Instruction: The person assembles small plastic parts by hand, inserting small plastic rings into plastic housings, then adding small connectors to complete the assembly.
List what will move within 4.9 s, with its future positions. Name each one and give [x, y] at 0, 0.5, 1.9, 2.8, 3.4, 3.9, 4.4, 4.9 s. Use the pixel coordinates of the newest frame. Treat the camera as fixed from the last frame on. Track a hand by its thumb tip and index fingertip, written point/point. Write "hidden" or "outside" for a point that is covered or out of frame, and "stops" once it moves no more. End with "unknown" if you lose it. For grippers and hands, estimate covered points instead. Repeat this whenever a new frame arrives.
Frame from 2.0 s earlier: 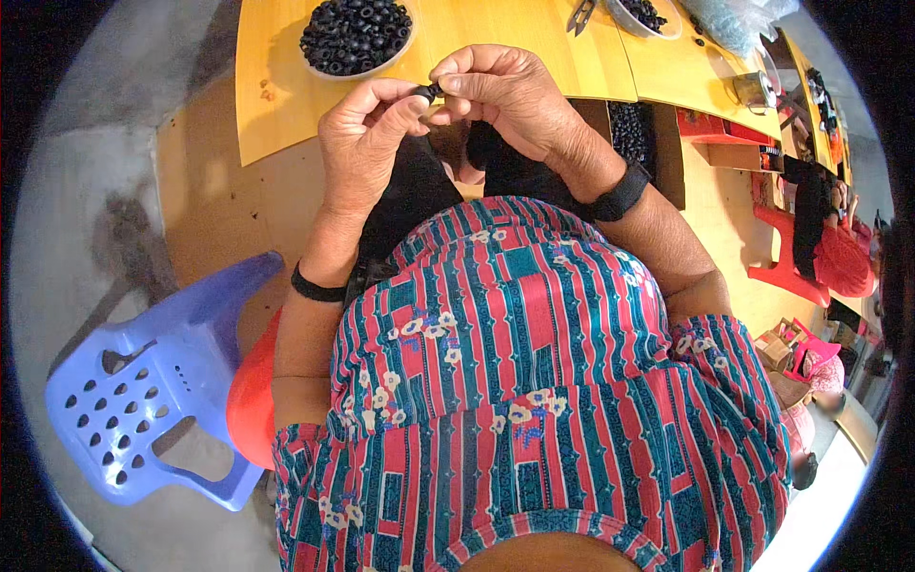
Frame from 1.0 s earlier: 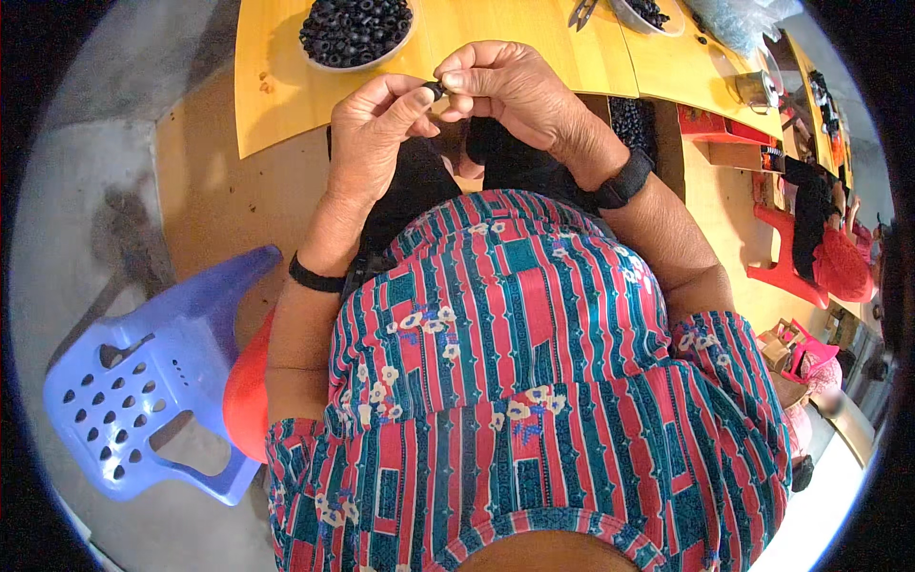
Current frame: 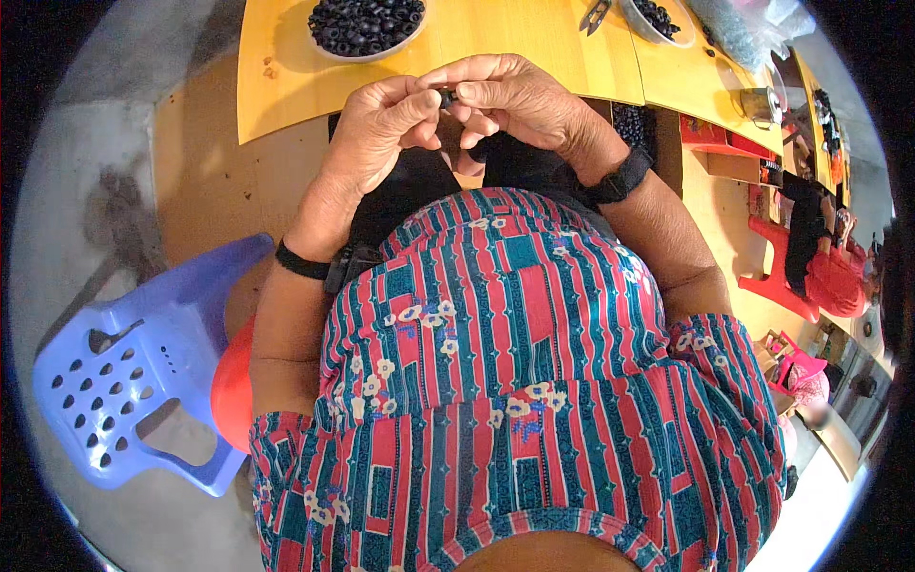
left hand: [432, 93]/[440, 99] [425, 88]/[444, 89] [419, 88]/[434, 93] [420, 89]/[435, 96] [427, 99]/[440, 103] [430, 100]/[440, 103] [435, 108]/[444, 114] [434, 107]/[442, 124]
right hand: [463, 88]/[428, 85] [453, 87]/[424, 81] [446, 98]/[433, 84] [454, 104]/[454, 109] [453, 114]/[457, 120] [452, 114]/[455, 120] [453, 122]/[439, 101] [453, 133]/[440, 108]

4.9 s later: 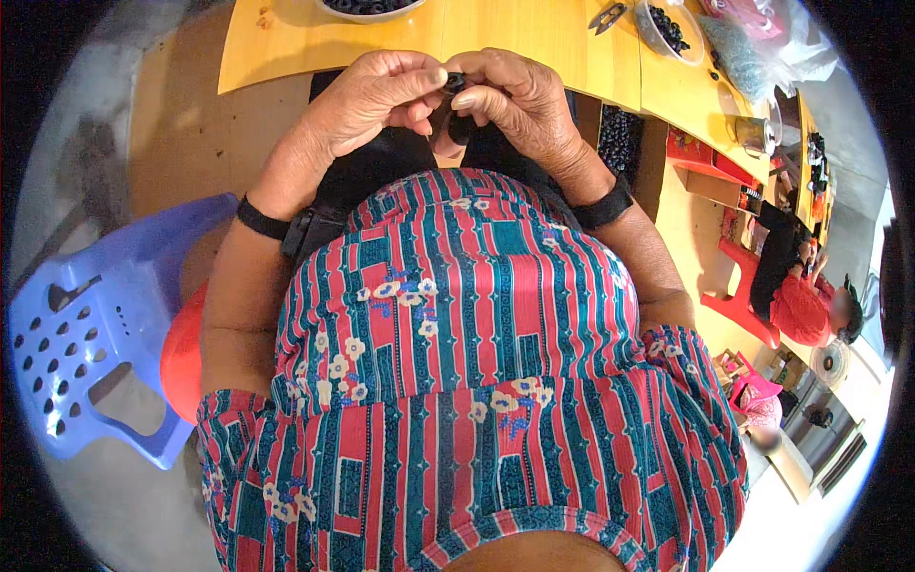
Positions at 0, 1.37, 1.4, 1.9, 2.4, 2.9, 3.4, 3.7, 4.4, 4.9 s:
black plastic housing assembly: [455, 82] [454, 65] [457, 66] [469, 66] [474, 62] [479, 59] hidden hidden hidden hidden
left hand: [442, 74]/[445, 93] [440, 63]/[448, 68] [442, 65]/[450, 70] [448, 61]/[459, 82] [501, 86]/[492, 61] [498, 70]/[484, 59] [410, 128]/[410, 116] [418, 133]/[417, 118] [423, 130]/[426, 115] [433, 129]/[437, 115]
right hand: [457, 103]/[447, 76] [465, 79]/[459, 75] [466, 78]/[459, 72] [473, 81]/[458, 63] [481, 72]/[467, 60] [490, 61]/[477, 57] [672, 31]/[682, 27] [628, 15]/[631, 14] outside outside

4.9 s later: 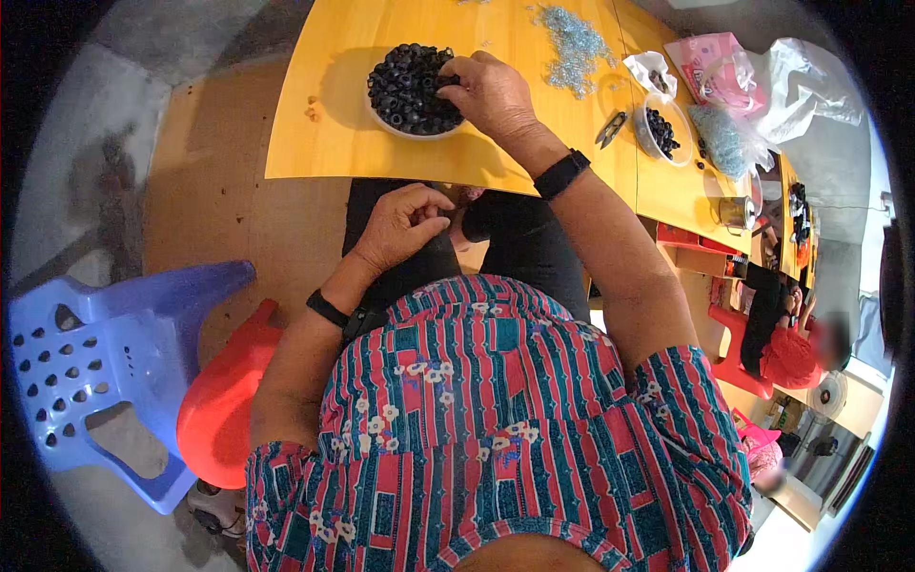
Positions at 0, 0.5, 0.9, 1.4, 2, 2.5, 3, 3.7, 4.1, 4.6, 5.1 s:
black plastic housing: [445, 82] [465, 109] [471, 162] [456, 192] [428, 206] [426, 203] [426, 198] [427, 197] [426, 197] [429, 209] [447, 215]
left hand: [441, 223]/[445, 210] [432, 205]/[439, 200] [455, 176]/[463, 163] [446, 188]/[459, 186] [422, 208]/[431, 205] [419, 203]/[428, 201] [419, 199]/[427, 197] [419, 198]/[427, 193] [417, 198]/[428, 194] [426, 207]/[431, 207] [445, 216]/[447, 215]
right hand: [447, 94]/[449, 77] [461, 125]/[462, 106] [468, 175]/[472, 157] [458, 198]/[464, 186] [566, 97]/[567, 84] [558, 127]/[562, 108] [546, 136]/[545, 130] [542, 132]/[545, 126] [544, 134]/[551, 132] [547, 137]/[553, 119] [525, 142]/[520, 129]

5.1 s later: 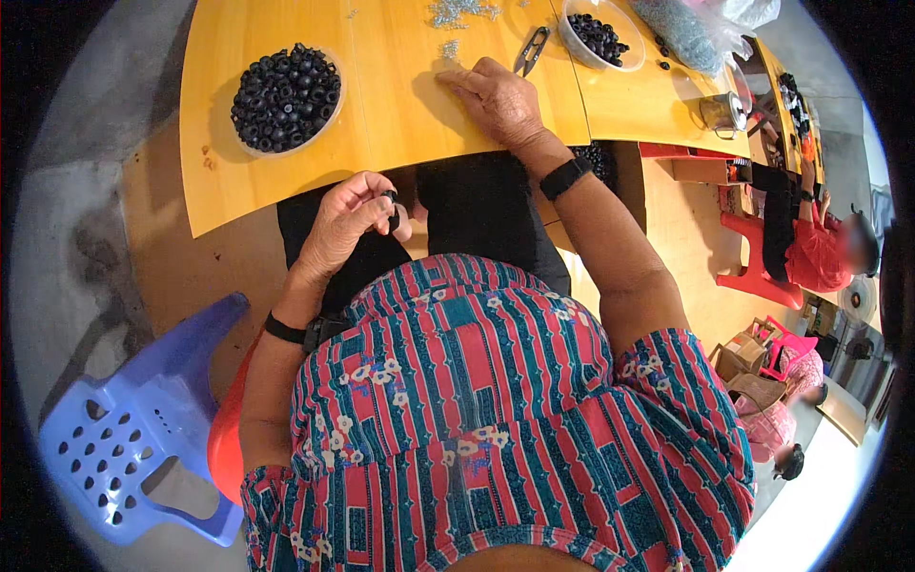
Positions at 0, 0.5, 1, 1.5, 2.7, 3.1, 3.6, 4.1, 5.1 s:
black plastic housing: [389, 196] [371, 200] [370, 195] [365, 183] [372, 175] [371, 190] [375, 182] [387, 181] [381, 178]
small clear plastic ring: [467, 83] [460, 89] [455, 96] [390, 147] [375, 173] [377, 176] [381, 180] [392, 179] hidden
left hand: [385, 199]/[390, 196] [366, 202]/[370, 197] [363, 198]/[372, 192] [356, 189]/[368, 179] [358, 184]/[374, 169] [363, 192]/[377, 177] [367, 188]/[384, 178] [377, 186]/[390, 174] [375, 185]/[389, 173]
right hand: [458, 90]/[449, 78] [470, 89]/[463, 77] [461, 97]/[461, 91] [402, 142]/[402, 135] [382, 170]/[374, 168] [374, 186]/[368, 186] [363, 96]/[363, 86] [344, 92]/[345, 82] [319, 111]/[325, 90]

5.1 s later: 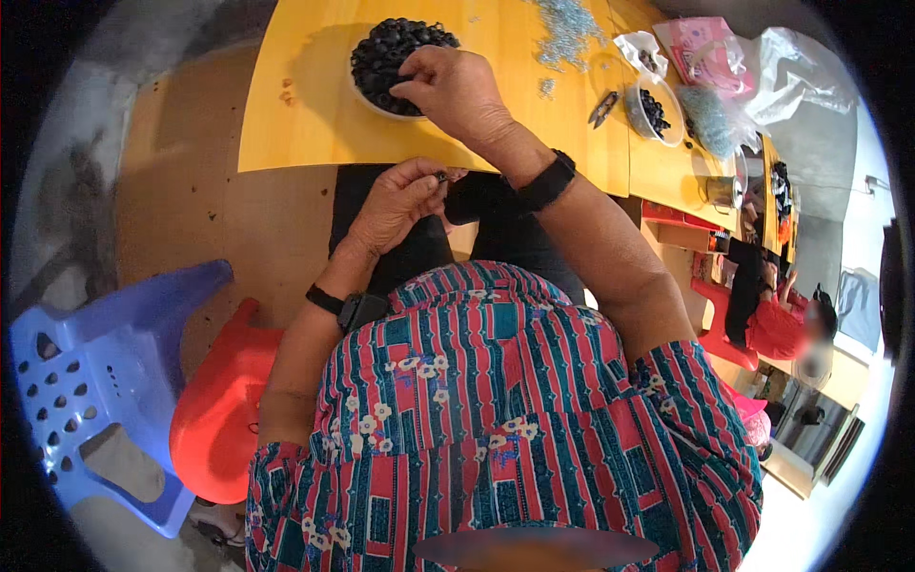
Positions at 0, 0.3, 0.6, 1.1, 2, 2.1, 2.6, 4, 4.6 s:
black plastic housing: [440, 176] [441, 178] [441, 176] [418, 166] [434, 161] stops
small black plastic connector: hidden hidden [404, 78] [459, 122] [452, 158] stops
left hand: [434, 180]/[447, 174] [437, 182]/[451, 175] [434, 178]/[448, 172] [409, 169]/[423, 162] [424, 168]/[435, 156] [423, 167]/[435, 157] [427, 170]/[433, 157] [432, 173]/[430, 153] [436, 171]/[430, 153]
right hand: [400, 91]/[411, 74] [406, 87]/[416, 77] [410, 79]/[415, 68] [473, 122]/[457, 109] [460, 163]/[452, 150] [460, 164]/[453, 151] [456, 169]/[451, 154] stops

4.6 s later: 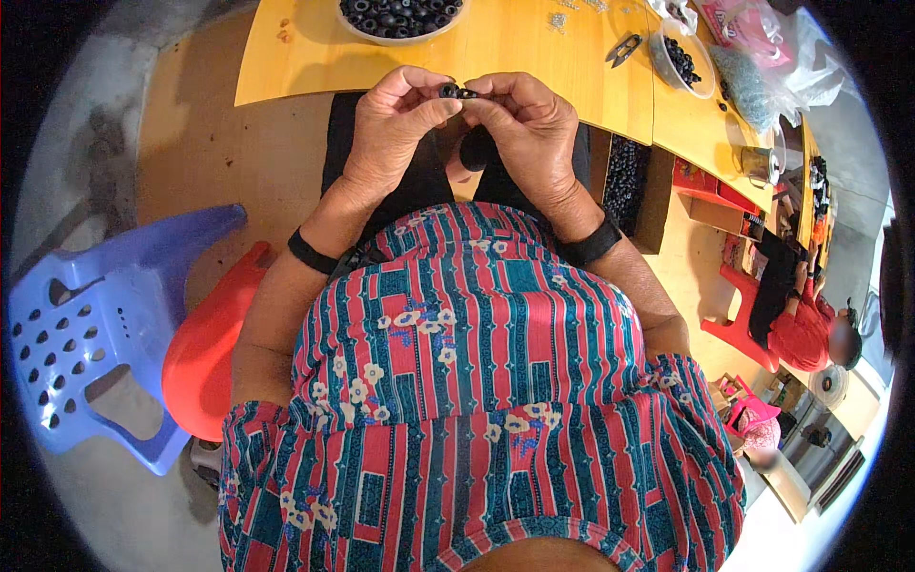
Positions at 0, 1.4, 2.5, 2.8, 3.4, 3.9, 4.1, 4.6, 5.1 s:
left hand: [454, 104]/[448, 86] [458, 96]/[465, 72] [442, 87]/[457, 71] [443, 88]/[458, 71] [447, 89]/[460, 73] [448, 92]/[460, 76] [446, 93]/[457, 78] [446, 98]/[453, 81] [449, 99]/[454, 85]

